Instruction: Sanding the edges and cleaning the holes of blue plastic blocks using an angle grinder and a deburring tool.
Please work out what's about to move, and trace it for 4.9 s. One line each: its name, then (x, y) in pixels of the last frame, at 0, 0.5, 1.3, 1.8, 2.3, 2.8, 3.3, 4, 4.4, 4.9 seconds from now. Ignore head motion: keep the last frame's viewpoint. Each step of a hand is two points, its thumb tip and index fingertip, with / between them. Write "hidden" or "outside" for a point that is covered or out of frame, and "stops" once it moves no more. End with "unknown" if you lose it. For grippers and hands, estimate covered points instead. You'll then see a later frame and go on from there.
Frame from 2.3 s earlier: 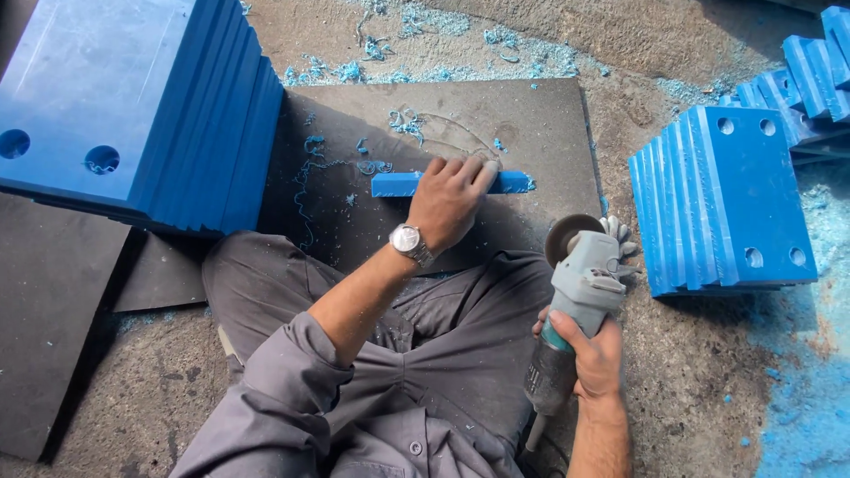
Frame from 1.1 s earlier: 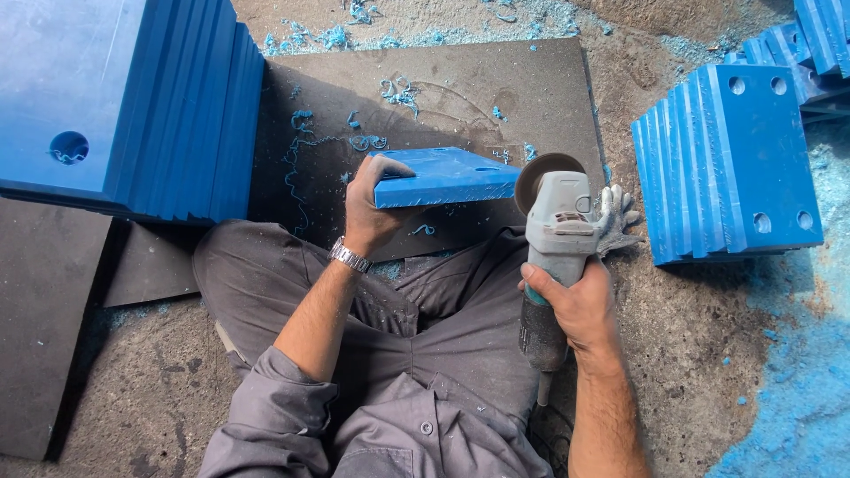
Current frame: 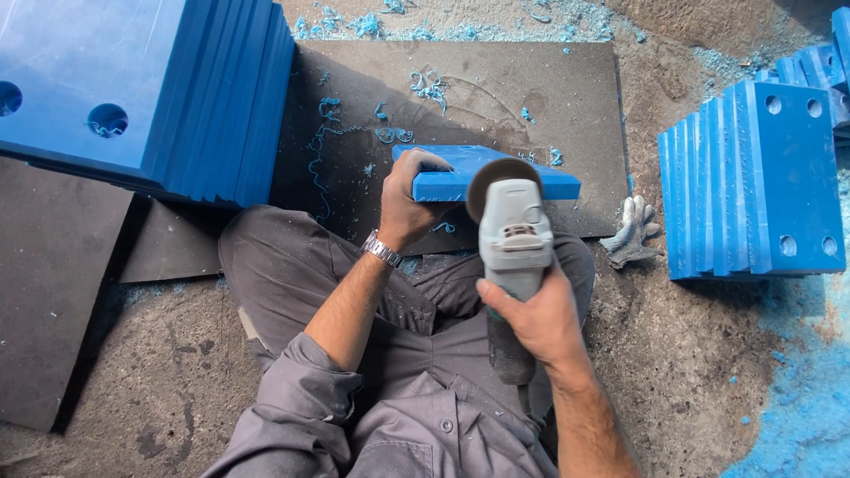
blue plastic block with four holes: (481, 171) (477, 170) (486, 177) (486, 180) (463, 174) (502, 189) (464, 168) (395, 136) (396, 124) (418, 102)
angle grinder: (513, 266) (506, 271) (476, 299) (630, 310) (623, 342) (613, 340) (623, 337) stops
left hand: (458, 195)/(444, 168) (458, 192)/(441, 168) (463, 200)/(445, 177) (453, 206)/(446, 182) (429, 214)/(414, 187) (459, 221)/(441, 218) (401, 205)/(390, 199) (357, 163)/(299, 144) (341, 127)/(313, 112) (328, 123)/(329, 126)
right hand: (483, 283)/(503, 255) (475, 290)/(498, 258) (464, 323)/(470, 288) (635, 305)/(616, 285) (597, 353)/(652, 346) (581, 367)/(621, 340) (587, 338)/(613, 334) (457, 245)/(462, 244) (465, 233)/(477, 226) (482, 236)/(493, 235)

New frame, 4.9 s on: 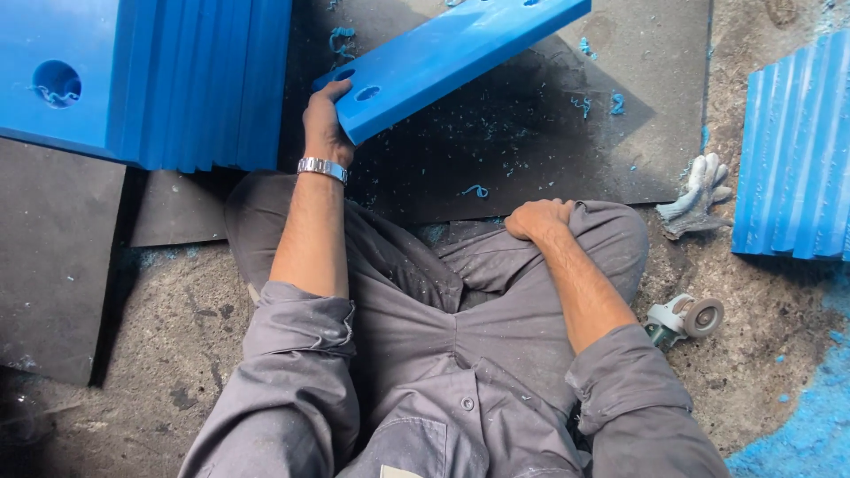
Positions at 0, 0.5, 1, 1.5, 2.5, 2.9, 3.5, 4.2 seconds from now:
blue plastic block with four holes: (449, 56) (440, 94) (508, 171) (497, 146) stops
left hand: (341, 82)/(343, 84) (389, 118)/(339, 95) (453, 187)/(415, 161) (390, 250)/(386, 241) (497, 200)/(484, 186) (367, 109)/(361, 91) (310, 175)/(301, 171) (373, 226)/(374, 212)
right hand: (513, 217)/(527, 215) (462, 247)/(481, 243) (434, 288)/(444, 272) (447, 262)/(464, 252) (549, 301)/(552, 287) (510, 281)/(518, 264) (377, 258)/(371, 236) (438, 281)/(439, 257)

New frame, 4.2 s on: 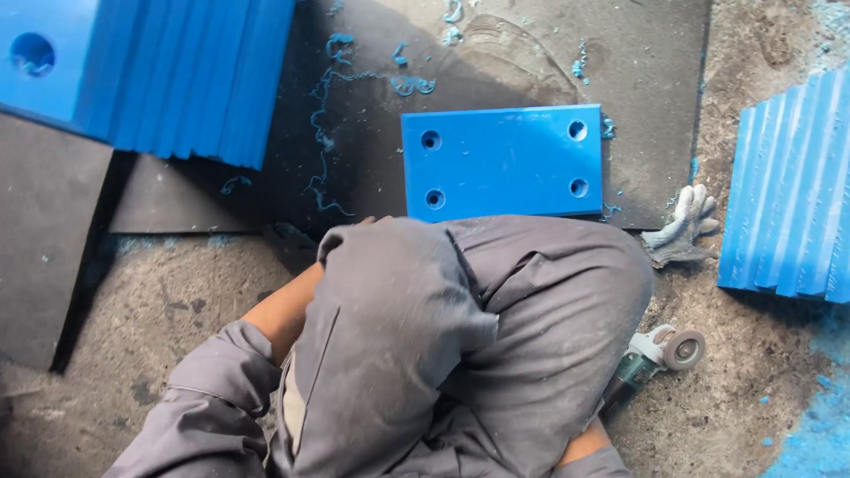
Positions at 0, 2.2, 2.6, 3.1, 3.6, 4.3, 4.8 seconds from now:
blue plastic block with four holes: (503, 163) (503, 163) (503, 163) (493, 172) (481, 172) (494, 148) (494, 148)
right hand: (459, 304)/(462, 280) (528, 372)/(538, 356) (620, 270)/(654, 267) (669, 251)/(690, 246) (520, 250)/(565, 200) (568, 205)/(573, 185) (517, 285)/(512, 276)

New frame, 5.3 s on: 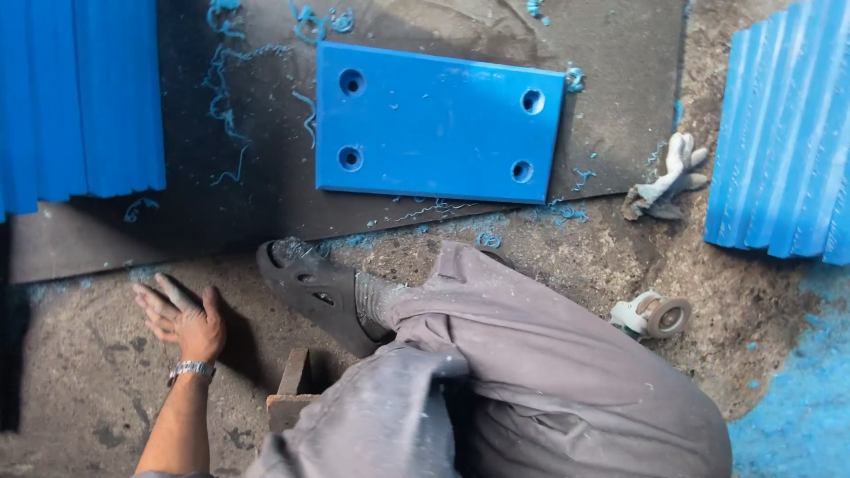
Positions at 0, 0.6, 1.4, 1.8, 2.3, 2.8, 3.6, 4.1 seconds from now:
blue plastic block with four holes: (438, 123) (438, 123) (438, 123) (438, 123) (438, 123) (487, 137) (486, 134) (484, 121)
handheld deburring tool: hidden hidden (682, 369) (611, 337) outside (566, 251) (595, 152) (430, 186)
left hand: (213, 287)/(156, 274) (258, 184)/(244, 163) (453, 223)/(429, 180) (456, 256)/(454, 216) (588, 276)/(574, 209) (359, 229)/(362, 199) (401, 225)/(382, 198) (400, 220)/(341, 175)
right hand: (535, 267)/(538, 249) (644, 274)/(666, 262) (669, 388)/(728, 370) (576, 350)/(605, 324) outside (562, 263)/(559, 248) (579, 158)/(600, 160) (426, 199)/(431, 174)

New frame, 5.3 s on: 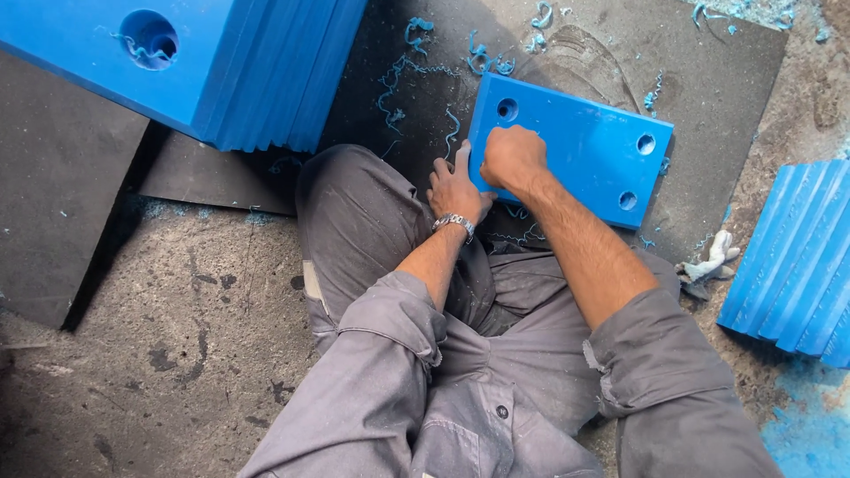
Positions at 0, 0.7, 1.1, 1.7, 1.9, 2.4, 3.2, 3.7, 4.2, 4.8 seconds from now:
blue plastic block with four holes: (568, 151) (570, 151) (566, 155) (557, 158) (554, 160) (552, 161) (556, 163) (518, 169) (511, 164) (511, 164)
handheld deburring tool: hidden (522, 154) (511, 158) (536, 123) (517, 109) (508, 133) (645, 167) (620, 191) (632, 143) (631, 174)
left hand: (492, 201)/(465, 144) (490, 194)/(493, 179) (490, 194)/(494, 181) (492, 192)/(492, 189) (502, 191)/(509, 173) (502, 197)/(513, 167) (522, 204)/(523, 161) (535, 217)/(549, 165) (517, 223)/(558, 180) (517, 212)/(557, 180)
right hand: (493, 175)/(501, 166) (517, 163)/(522, 154) (515, 164)/(524, 159) (529, 129)/(535, 119) (513, 115)/(521, 106) (503, 134)/(518, 140) (635, 162)/(649, 176) (614, 190)/(623, 192) (624, 147)/(635, 144) (603, 148)/(615, 142)

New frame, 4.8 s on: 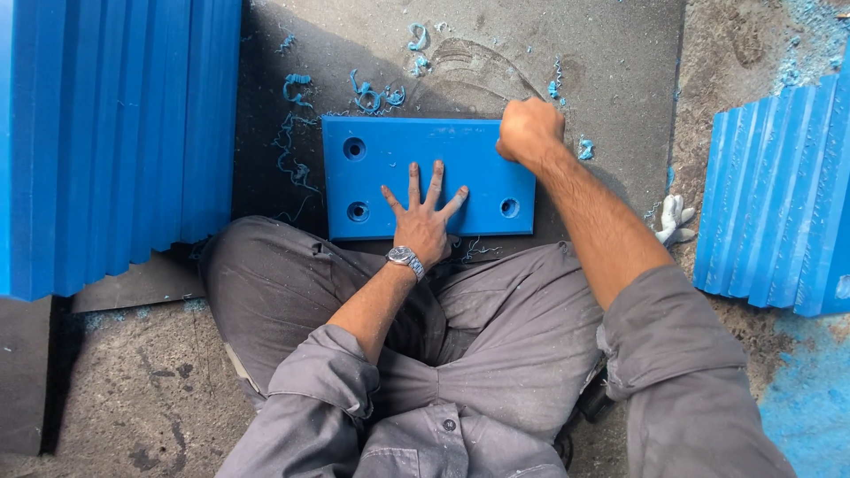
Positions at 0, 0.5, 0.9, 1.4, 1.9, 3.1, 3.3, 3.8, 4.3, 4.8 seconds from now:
blue plastic block with four holes: (429, 178) (428, 176) (428, 175) (429, 172) (429, 173) (589, 262) (570, 277) (345, 369) outside outside
handheld deburring tool: (543, 169) (547, 198) (531, 194) hidden hidden (777, 369) (781, 371) (612, 275) (155, 175) (349, 239)
left hand: (437, 234)/(468, 192) (436, 229)/(467, 189) (440, 239)/(469, 188) (440, 224)/(470, 185) (443, 222)/(464, 186) (422, 200)/(402, 144) (405, 204)/(383, 166) outside/(60, 396) outside outside
right hand: (509, 145)/(522, 136) (535, 202)/(546, 192) (524, 200)/(538, 196) (507, 214)/(520, 215) (534, 206)/(557, 203) (736, 329)/(807, 335) (747, 332)/(792, 335) (553, 297)/(571, 261) (135, 243)/(169, 187) (326, 251)/(328, 236)

